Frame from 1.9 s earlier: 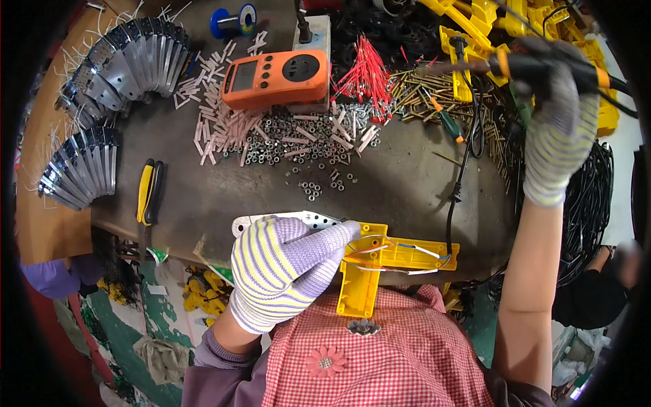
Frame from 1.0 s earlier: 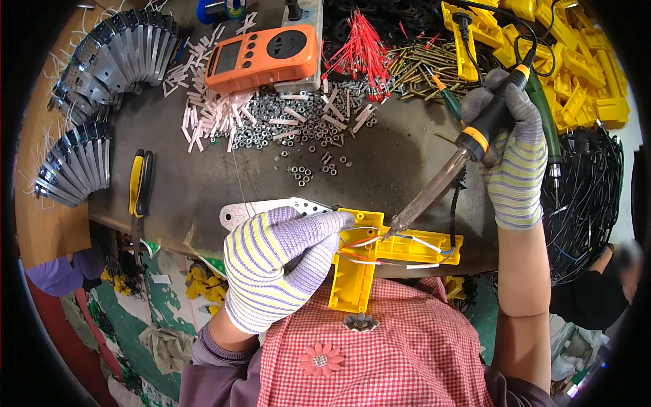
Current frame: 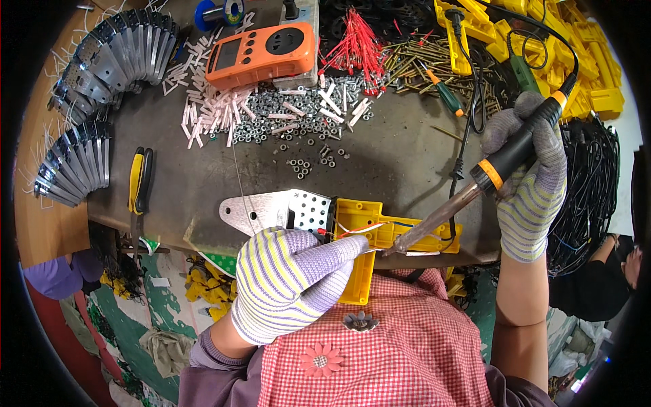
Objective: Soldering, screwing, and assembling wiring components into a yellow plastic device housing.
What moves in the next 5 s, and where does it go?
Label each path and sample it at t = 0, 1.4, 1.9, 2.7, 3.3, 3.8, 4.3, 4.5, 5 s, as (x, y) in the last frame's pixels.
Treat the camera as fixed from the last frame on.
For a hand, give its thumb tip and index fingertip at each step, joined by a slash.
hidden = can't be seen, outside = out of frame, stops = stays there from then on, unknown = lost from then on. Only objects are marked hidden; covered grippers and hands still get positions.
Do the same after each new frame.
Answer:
black and orange soldering iron: (491, 171) outside stops
yellow housing with metal plate: (356, 228) (356, 228) (365, 239) (363, 245) (369, 235) (363, 238) (356, 238) (354, 237) (360, 237)
small green and orange screwdriver: (445, 94) (445, 94) (445, 94) (445, 94) (443, 87) (505, 274) (473, 270) (478, 271) (456, 258)
thin solder wire: (242, 193) (193, 173) (207, 182) stops
left hand: (340, 266)/(360, 238) (323, 217)/(332, 189) (367, 252)/(369, 237) (344, 244)/(376, 218) (352, 226)/(387, 186) (341, 227)/(376, 186) (340, 225)/(379, 187) (339, 231)/(378, 191) (349, 234)/(385, 184)
right hand: (548, 121)/(518, 100) (443, 246)/(456, 226) (416, 249)/(418, 236) (410, 240)/(413, 229) (437, 121)/(441, 95) (463, 281)/(484, 260) (433, 275)/(455, 252) (437, 277)/(459, 256) (421, 264)/(437, 241)

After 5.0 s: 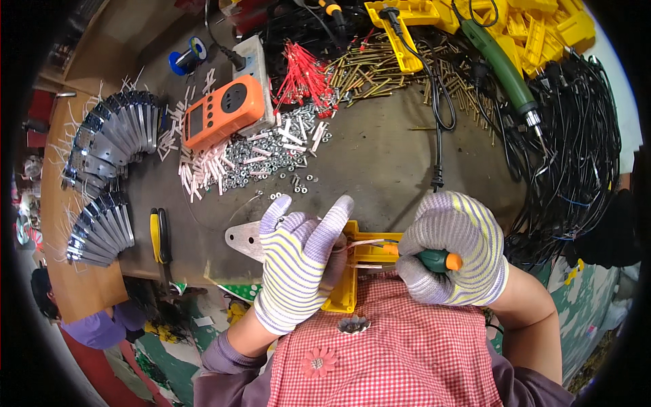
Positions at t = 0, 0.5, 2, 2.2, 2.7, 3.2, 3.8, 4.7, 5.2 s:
yellow housing with metal plate: (346, 250) (251, 242) (251, 242) (310, 231) (323, 236) (310, 238) (307, 234) (320, 233) (316, 233)
yellow plastic housing cover: (400, 24) (400, 24) (400, 24) (400, 24) (400, 24) (400, 24) (400, 24) (425, 28) (445, 141)
small green and orange screwdriver: (423, 257) hidden (377, 117) stops
left hand: (336, 249)/(349, 200) (460, 302)/(463, 242) (358, 281)/(351, 259) (341, 264)/(337, 255) (331, 250)/(329, 240) (336, 303)/(336, 276) (340, 298)/(337, 272) (339, 293)/(334, 262) (342, 292)/(332, 261)
right hand: (395, 267)/(400, 245) (377, 268)/(364, 265) (426, 217)/(423, 197) (424, 212)/(417, 199) (378, 252)/(361, 233) (348, 257)/(330, 237) (350, 240)/(329, 230) (462, 29)/outside (471, 155)/(454, 144)

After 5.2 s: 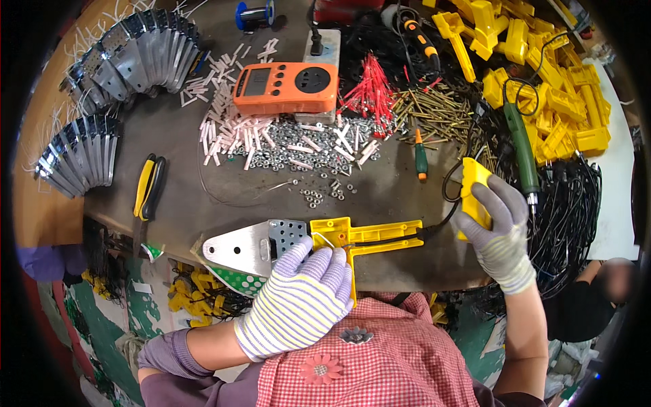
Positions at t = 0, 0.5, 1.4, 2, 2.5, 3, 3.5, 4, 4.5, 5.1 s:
yellow housing with metal plate: (333, 239) (335, 236) (341, 241) (321, 245) (320, 247) (340, 238) (340, 238) (340, 238) (339, 239) (342, 247)
yellow plastic housing cover: (474, 195) (499, 278) (441, 276) (332, 260) (341, 265) (417, 248) (417, 248) (417, 248) (395, 251) (375, 259)
black power cord: (453, 183) (453, 183) (460, 178) (490, 162) stops
long brass screw: hidden hidden hidden hidden hidden hidden (449, 153) (398, 258) (387, 257) hidden
long brass screw: hidden hidden hidden hidden hidden hidden hidden (449, 172) (402, 201) (433, 215)
left hand: (339, 302)/(339, 270) (335, 288)/(341, 264) (362, 253)/(376, 233) (340, 315)/(343, 226) (334, 312)/(347, 232) (444, 320)/(472, 240) (426, 149)/(421, 144) (431, 152)/(437, 148) (392, 206)/(393, 197) (412, 223)/(432, 210)
right hand: (481, 211)/(476, 199) (455, 237)/(460, 220) (392, 258)/(408, 227) (375, 244)/(371, 210) (350, 207)/(380, 212) (405, 217)/(415, 211) (454, 171)/(454, 165) (416, 270)/(419, 260) (402, 279)/(400, 262) (393, 289)/(386, 270)

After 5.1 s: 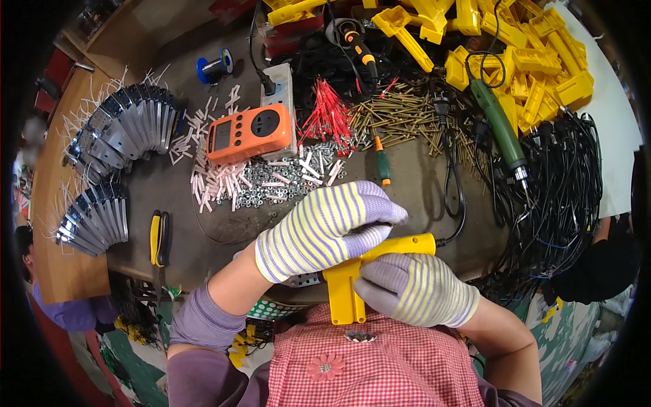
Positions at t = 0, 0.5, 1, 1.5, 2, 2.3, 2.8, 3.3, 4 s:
small silver screw: hidden hidden hidden hidden hidden (401, 202) (415, 192) (386, 243) hidden
left hand: (385, 232)/(401, 216) (398, 242)/(406, 229) (388, 228)/(397, 217) (392, 243)/(404, 230) (376, 233)/(383, 218) (382, 240)/(390, 229) (383, 240)/(381, 229) (378, 253)/(387, 229) (320, 237)/(330, 224)
right hand: (380, 297)/(369, 280) (345, 166)/(336, 149) (350, 169)/(345, 156) (412, 207)/(410, 192) (406, 205)/(406, 191) (407, 204)/(407, 190) (419, 197)/(419, 189) (394, 245)/(390, 235) (394, 347)/(381, 340)

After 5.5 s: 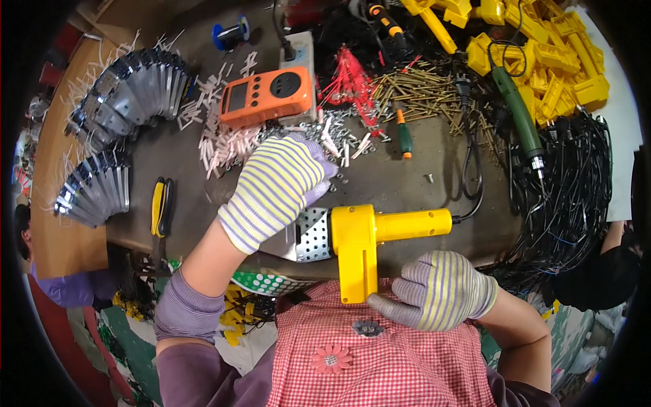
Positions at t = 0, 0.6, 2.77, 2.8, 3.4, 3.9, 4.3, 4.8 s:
yellow plastic housing cover: (362, 237) (362, 237) (357, 257) (358, 257) (373, 239) stops
green electric screwdriver: (519, 113) (519, 113) (516, 104) (515, 105) (573, 190) (550, 205) (559, 220) (554, 234)
left hand: (322, 189)/(328, 173) (340, 165)/(344, 154) (430, 223)/(425, 209) (431, 222)/(426, 209) (424, 245)/(411, 218) (416, 240)/(408, 218) (407, 245)/(407, 225) (411, 239)/(409, 221)
right hand: (402, 309)/(384, 295) (439, 212)/(436, 188) (515, 144)/(522, 110) (520, 140)/(525, 103) (564, 217)/(531, 151) (502, 261)/(506, 165) (509, 250)/(504, 201) (482, 247)/(479, 216)

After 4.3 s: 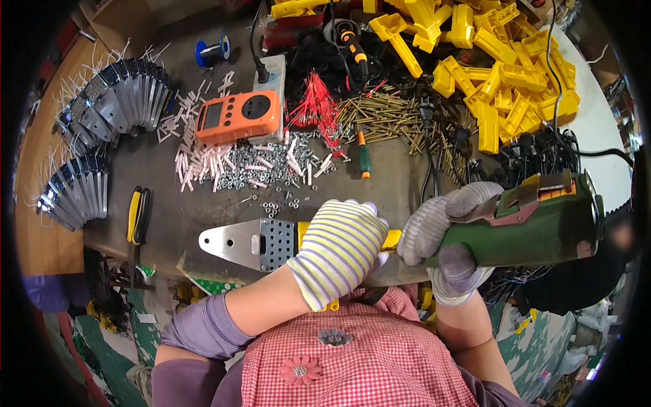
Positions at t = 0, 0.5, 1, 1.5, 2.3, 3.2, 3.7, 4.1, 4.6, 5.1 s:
yellow housing with metal plate: (303, 240) (305, 240) (309, 219) (314, 220) (325, 217) (328, 252) (325, 247) (313, 250) stops
yellow plastic housing cover: (334, 252) (336, 252) (345, 230) (349, 228) (335, 211) (348, 259) (345, 261) (336, 247) stops
green electric screwdriver: (514, 229) (505, 247) (495, 397) (453, 335) (442, 343) (237, 216) (298, 159) (512, 210) (475, 236) (459, 241)
left hand: (368, 259)/(368, 241) (372, 253)/(370, 236) (383, 210)/(373, 196) (385, 195)/(379, 187) (392, 190)/(388, 182) (332, 281)/(313, 223) (325, 278)/(312, 218) (436, 291)/(448, 177) (304, 181)/(298, 178) (312, 180)/(309, 173)
right hand: (459, 258)/(455, 214) (434, 257)/(431, 228) (449, 377)/(464, 281) (371, 313)/(394, 273) (363, 313)/(361, 273) (341, 267)/(347, 183) (291, 254)/(289, 166) (567, 196)/(548, 170) (525, 228)/(504, 210) (522, 222)/(496, 207)

